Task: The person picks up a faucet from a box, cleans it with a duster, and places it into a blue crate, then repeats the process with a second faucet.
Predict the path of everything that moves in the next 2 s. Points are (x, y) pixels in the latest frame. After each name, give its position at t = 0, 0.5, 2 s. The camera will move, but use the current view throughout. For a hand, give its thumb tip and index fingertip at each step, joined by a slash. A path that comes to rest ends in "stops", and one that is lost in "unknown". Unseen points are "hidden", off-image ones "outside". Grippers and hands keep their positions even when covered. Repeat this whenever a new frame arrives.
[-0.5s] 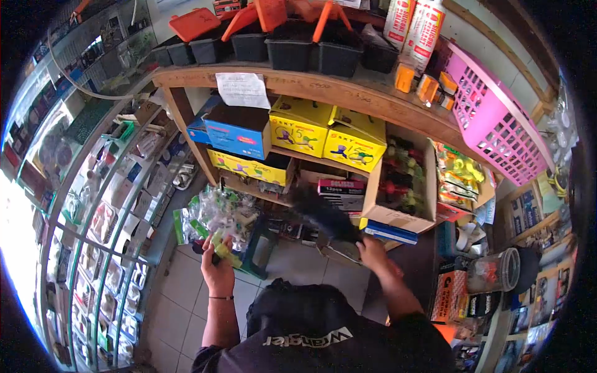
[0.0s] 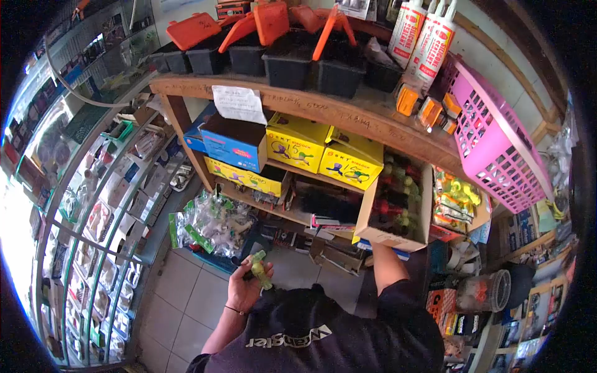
yellow-green plastic faucet: (258, 269) (336, 242) (419, 211)
black feather duster: (328, 204) (348, 200) hidden
left hand: (249, 265)/(252, 258) (329, 248)/(333, 234) (412, 214)/(413, 204)
right hand: (362, 226)/(366, 222) (345, 270)/(350, 255) (422, 217)/(427, 197)

